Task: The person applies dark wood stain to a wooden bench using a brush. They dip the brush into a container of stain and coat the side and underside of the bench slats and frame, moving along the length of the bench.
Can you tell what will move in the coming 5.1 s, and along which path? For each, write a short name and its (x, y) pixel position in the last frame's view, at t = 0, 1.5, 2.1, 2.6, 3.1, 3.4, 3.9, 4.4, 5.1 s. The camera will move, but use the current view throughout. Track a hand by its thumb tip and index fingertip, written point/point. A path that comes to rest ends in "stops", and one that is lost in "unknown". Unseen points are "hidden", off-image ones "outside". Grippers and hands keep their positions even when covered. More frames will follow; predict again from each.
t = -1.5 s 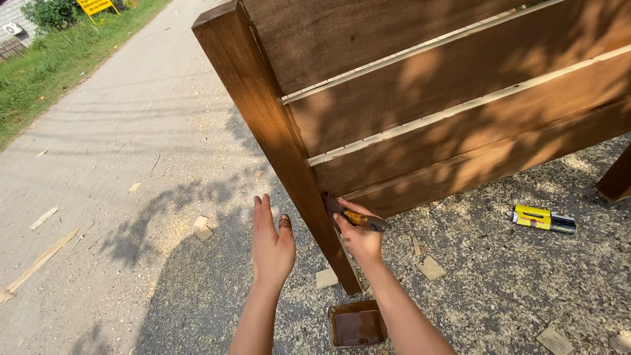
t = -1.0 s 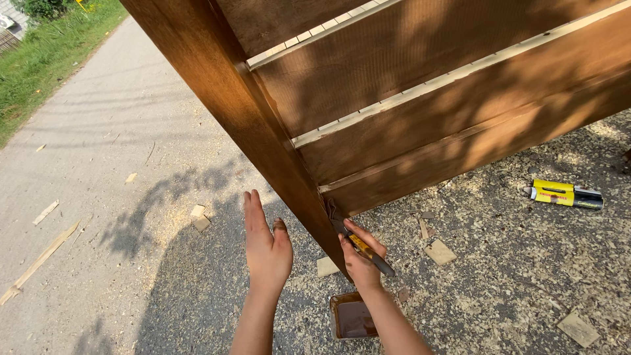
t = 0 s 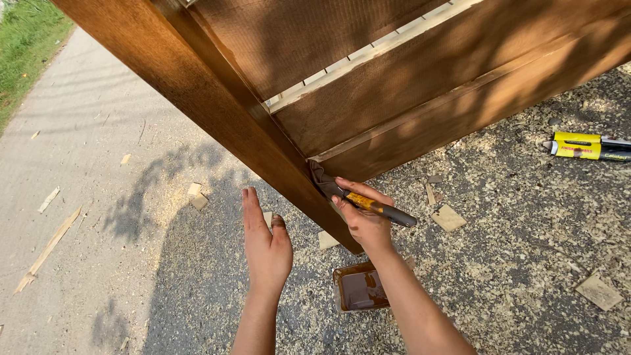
cloth-wrapped paintbrush with yellow and black handle: (357, 198) (383, 194) (384, 218) (372, 240) (376, 231) (392, 225) (380, 235) (374, 230) (360, 228)
left hand: (275, 214)/(249, 186) (312, 256)/(287, 228) (320, 259)/(296, 231) (314, 262)/(292, 235) (309, 267)/(286, 241) (313, 268)/(290, 242) (313, 268)/(291, 242) (313, 270)/(293, 244) (315, 268)/(297, 243)
right hand: (334, 194)/(336, 177) (370, 202)/(377, 184) (368, 219)/(373, 206) (351, 234)/(355, 221) (358, 227)/(361, 212) (385, 216)/(391, 208) (381, 222)/(380, 225) (360, 224)/(364, 208) (351, 228)/(351, 217)

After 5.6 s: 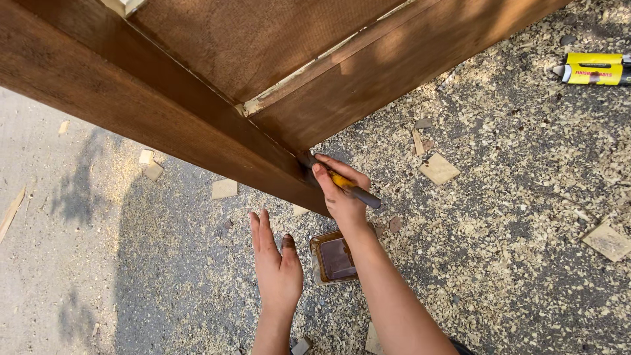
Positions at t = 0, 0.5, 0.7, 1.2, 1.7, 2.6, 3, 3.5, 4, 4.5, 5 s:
cloth-wrapped paintbrush with yellow and black handle: (333, 177) (338, 190) (345, 189) (338, 215) (338, 198) (379, 215) (359, 268) (367, 210) (352, 188) (355, 229) (328, 213)
left hand: (285, 236)/(261, 208) (282, 236)/(259, 210) (287, 236)/(264, 208) (283, 238)/(259, 210) (297, 239)/(273, 211) (309, 263)/(289, 232) (319, 274)/(298, 240) (315, 266)/(296, 238) (318, 265)/(300, 230) (317, 266)/(298, 236) (305, 250)/(283, 223)
right hand: (318, 170)/(320, 162) (325, 178)/(327, 164) (331, 184)/(333, 171) (325, 206)/(330, 189) (332, 198)/(334, 188) (365, 214)/(364, 209) (349, 266)/(349, 255) (355, 197)/(354, 196) (340, 181)/(342, 181) (346, 225)/(346, 214) (317, 210)/(323, 193)

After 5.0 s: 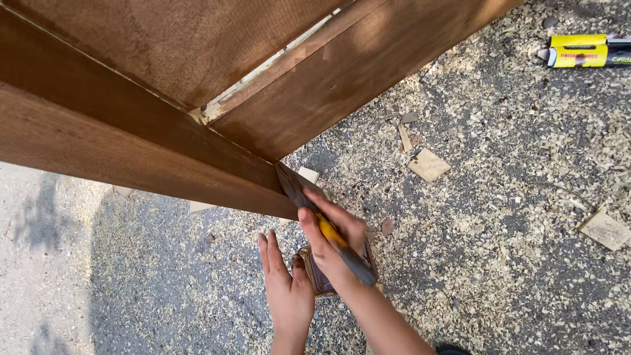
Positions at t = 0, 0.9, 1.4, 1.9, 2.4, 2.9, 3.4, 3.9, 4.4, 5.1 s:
cloth-wrapped paintbrush with yellow and black handle: (317, 218) (362, 182) (355, 187) (373, 181) (357, 195) (356, 200) (366, 199) (389, 192) (383, 171) (392, 199)
left hand: (296, 258)/(270, 231) (296, 270)/(273, 244) (299, 274)/(277, 246) (305, 273)/(281, 243) (307, 273)/(283, 245) (303, 270)/(282, 244) (304, 271)/(281, 245) (308, 271)/(285, 244) (299, 265)/(276, 237) (281, 261)/(255, 239)
right hand: (305, 216)/(311, 196) (351, 176)/(352, 177) (345, 179)/(348, 180) (363, 173)/(365, 175) (347, 188)/(352, 189) (346, 191)/(352, 195) (358, 189)/(365, 192) (380, 183)/(385, 187) (373, 163)/(375, 165) (377, 184)/(379, 188)

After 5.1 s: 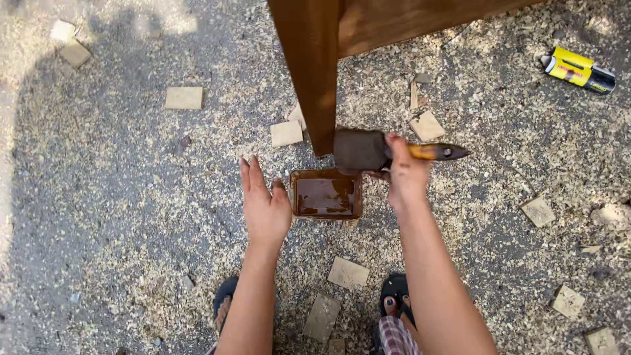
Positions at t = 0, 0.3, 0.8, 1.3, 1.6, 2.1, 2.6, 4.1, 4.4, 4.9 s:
cloth-wrapped paintbrush with yellow and black handle: (396, 152) (340, 192) (351, 194) hidden hidden hidden hidden outside hidden hidden
left hand: (275, 183)/(252, 156) (283, 192)/(258, 160) (276, 149)/(255, 116) outside outside outside unknown
right hand: (388, 135)/(386, 139) (336, 194)/(339, 189) (355, 188)/(342, 172) unknown

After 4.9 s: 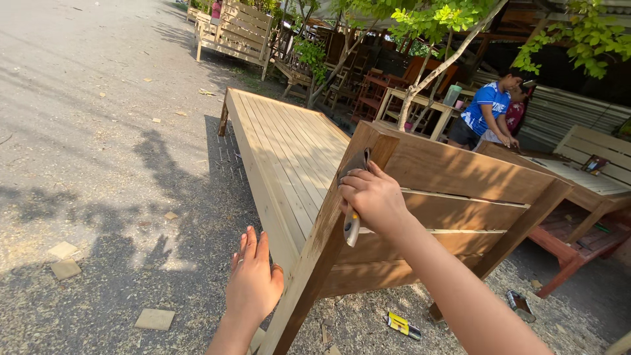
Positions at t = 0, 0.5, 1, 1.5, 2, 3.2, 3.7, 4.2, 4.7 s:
cloth-wrapped paintbrush with yellow and black handle: (355, 195) (335, 216) (311, 275) (317, 233) (338, 238) outside outside (318, 299) (326, 302)
left hand: (272, 267)/(260, 233) (264, 271)/(253, 235) (259, 278)/(245, 239) (263, 277)/(252, 243) (272, 291)/(259, 256) outside/(233, 329) (254, 323)/(243, 295) (276, 301)/(264, 277) (290, 292)/(278, 260)
right hand: (345, 212)/(346, 200) (329, 219)/(329, 214) (306, 279)/(309, 272) (314, 246)/(315, 239) (331, 245)/(332, 235) outside outside/(312, 342) (313, 302)/(311, 283) (319, 300)/(316, 284)

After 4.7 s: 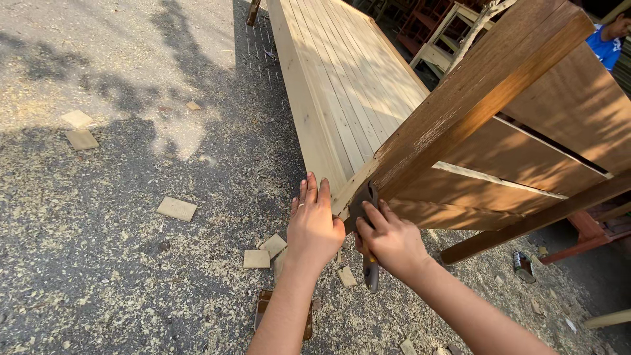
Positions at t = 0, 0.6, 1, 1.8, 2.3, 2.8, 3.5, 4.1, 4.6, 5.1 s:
cloth-wrapped paintbrush with yellow and black handle: (368, 237) (383, 212) (496, 122) (431, 174) (454, 135) (480, 90) (469, 44) (471, 18) (374, 163) (420, 96)
left hand: (330, 219)/(319, 180) (328, 217)/(316, 177) (330, 214)/(320, 176) (337, 212)/(328, 163) (342, 212)/(334, 163) (335, 210)/(325, 164) (345, 215)/(335, 169) (345, 212)/(333, 165) (343, 210)/(331, 163) (333, 210)/(318, 166)
right hand: (360, 234)/(360, 216) (387, 210)/(387, 195) (477, 124)/(493, 106) (424, 183)/(433, 172) (444, 136)/(448, 120) (457, 95)/(470, 92) (436, 62)/(464, 61) (449, 21)/(479, 19) (361, 151)/(381, 155) (407, 97)/(427, 100)

